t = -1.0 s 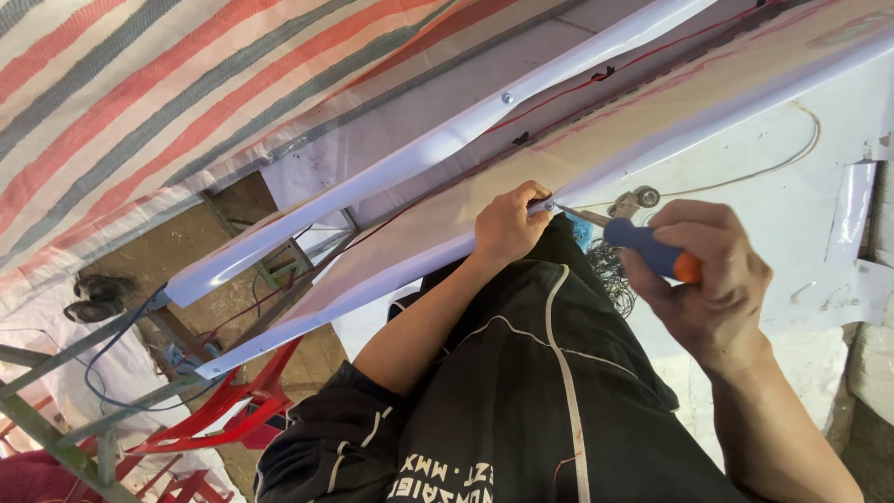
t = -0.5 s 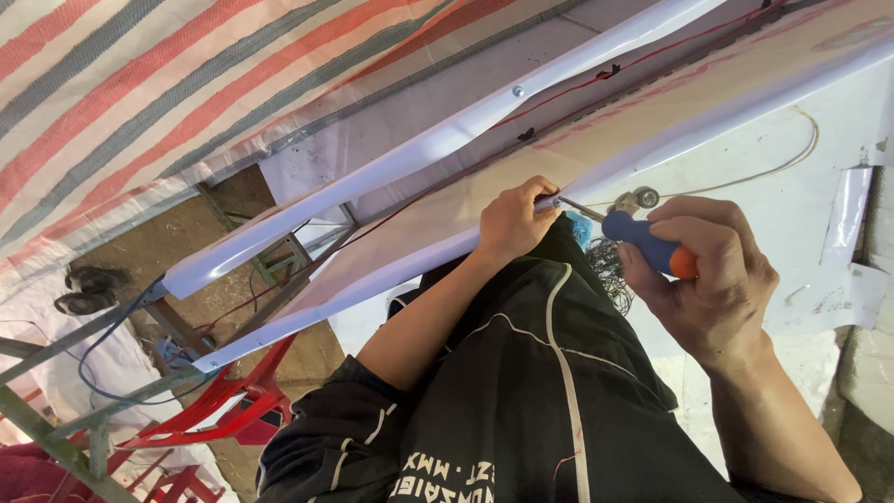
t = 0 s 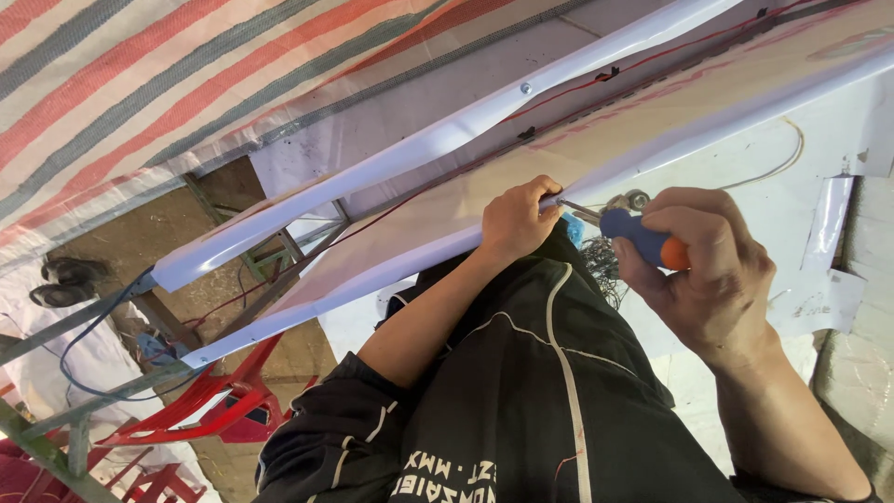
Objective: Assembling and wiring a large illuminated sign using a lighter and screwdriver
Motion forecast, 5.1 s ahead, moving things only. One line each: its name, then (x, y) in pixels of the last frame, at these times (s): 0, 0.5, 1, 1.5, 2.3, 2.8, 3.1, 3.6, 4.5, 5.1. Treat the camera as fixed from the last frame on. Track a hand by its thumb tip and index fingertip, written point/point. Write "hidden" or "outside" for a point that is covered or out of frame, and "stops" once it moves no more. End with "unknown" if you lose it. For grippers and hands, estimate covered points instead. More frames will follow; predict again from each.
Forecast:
blue and orange screwdriver: (631, 232) (564, 223) (590, 171) (530, 168) (463, 163) (499, 204) (571, 189) (632, 241) (639, 230) (618, 241)
left hand: (556, 208)/(556, 195) (545, 214)/(548, 202) (553, 209)/(548, 198) (546, 198)/(524, 180) (536, 214)/(536, 199) (543, 213)/(549, 196) (541, 210)/(550, 193) (556, 210)/(553, 189) (553, 197)/(551, 184) (568, 187)/(556, 193)
right hand: (621, 235)/(659, 215) (556, 229)/(554, 213) (540, 176)/(587, 148) (499, 178)/(533, 155) (448, 169)/(475, 155) (481, 209)/(515, 204) (531, 205)/(548, 169) (644, 270)/(649, 254) (653, 247)/(673, 221) (632, 281)/(638, 251)

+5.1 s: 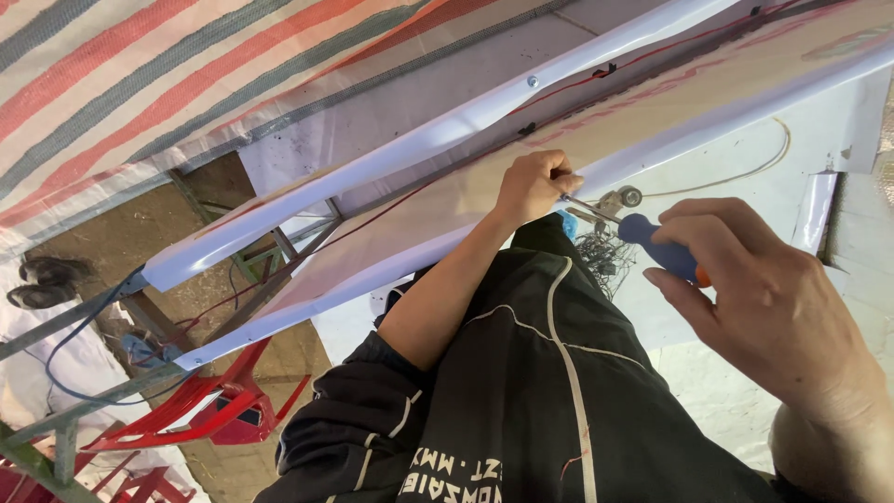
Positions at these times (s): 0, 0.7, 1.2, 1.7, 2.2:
blue and orange screwdriver: (645, 235) (656, 234) (668, 232) (677, 232) (666, 236)
right hand: (660, 275)/(667, 244) (675, 273)/(674, 240) (670, 269)/(710, 236) (709, 261)/(714, 242) (666, 281)/(690, 235)

